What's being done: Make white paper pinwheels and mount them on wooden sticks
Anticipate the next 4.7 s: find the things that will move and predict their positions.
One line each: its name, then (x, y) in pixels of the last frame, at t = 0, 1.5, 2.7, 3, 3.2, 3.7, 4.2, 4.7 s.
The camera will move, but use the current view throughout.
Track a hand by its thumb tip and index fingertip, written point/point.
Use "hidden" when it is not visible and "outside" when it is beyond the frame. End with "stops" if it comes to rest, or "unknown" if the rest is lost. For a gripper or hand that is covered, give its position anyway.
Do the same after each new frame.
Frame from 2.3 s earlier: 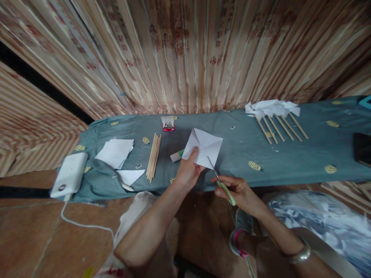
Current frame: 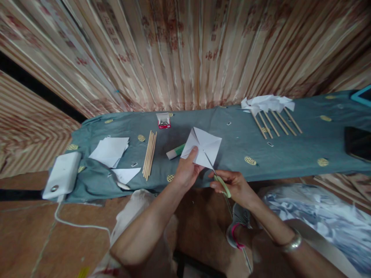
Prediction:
white paper square: (202, 148) (216, 156) (195, 141) (198, 142) (199, 143) (198, 142) (198, 142) (199, 145)
green-handled scissors: (217, 177) (242, 154) (213, 180) (213, 179) stops
left hand: (197, 148)/(199, 144) (211, 152)/(217, 154) (203, 149)/(198, 141) (204, 150)/(199, 142) (205, 150)/(199, 142) (204, 151)/(198, 141) (202, 151)/(199, 146) (204, 153)/(201, 150)
right hand: (210, 185)/(209, 180) (227, 161)/(231, 156) (208, 188)/(204, 185) stops

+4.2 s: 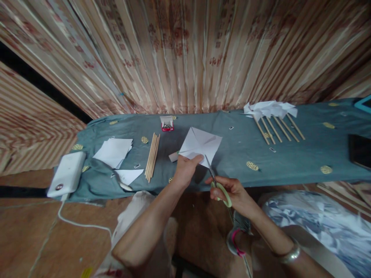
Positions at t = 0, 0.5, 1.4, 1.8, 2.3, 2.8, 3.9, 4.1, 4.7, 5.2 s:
white paper square: (201, 146) (202, 149) (205, 147) (205, 148) (205, 149) (204, 149) (217, 163) (217, 163) (213, 161) (213, 163)
green-handled scissors: (215, 182) (216, 181) (217, 180) (217, 179) (217, 179) (216, 180) (245, 151) stops
left hand: (205, 155)/(202, 149) (207, 157)/(204, 154) (209, 158)/(205, 155) (209, 159)/(205, 158) (209, 160)/(205, 155) (209, 159)/(205, 156) (208, 166)/(205, 148) (208, 167)/(211, 157) (215, 183)/(217, 169) (213, 182)/(217, 170)
right hand: (209, 193)/(205, 187) (211, 191)/(206, 186) (209, 191)/(208, 185) (209, 190)/(208, 184) (209, 191)/(210, 185) (208, 190)/(210, 185) (248, 157)/(250, 155) (250, 157)/(250, 156) (219, 162)/(218, 153) (238, 171)/(235, 158)

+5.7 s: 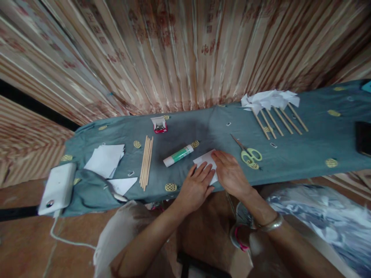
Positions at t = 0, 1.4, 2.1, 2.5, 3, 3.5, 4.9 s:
green and white glue stick: (179, 155) (185, 155) (245, 160) (238, 161) (243, 155) (236, 153) (222, 153)
white glue stick cap: (168, 161) (171, 165) (180, 163) (180, 159) stops
left hand: (215, 188)/(216, 172) (181, 165)/(181, 162) (188, 167)/(184, 160) (186, 163)/(185, 149) (215, 194)/(217, 173) stops
right hand: (219, 166)/(212, 156) (211, 168)/(207, 160) (243, 156)/(236, 158) (234, 160)/(231, 159) (228, 156)/(229, 152) (218, 163)/(224, 162) (209, 162)/(217, 160)

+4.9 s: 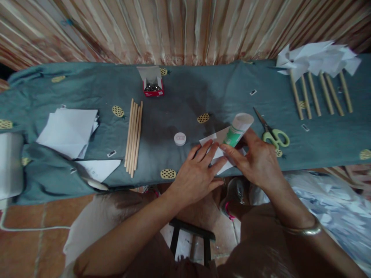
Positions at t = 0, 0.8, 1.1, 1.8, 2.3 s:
green and white glue stick: (236, 132) (234, 137) (238, 138) (243, 140) (243, 137)
right hand: (223, 145)/(231, 142) (222, 150)/(229, 147) (224, 152)/(229, 146) (229, 153)/(234, 150) (228, 150)/(233, 148)

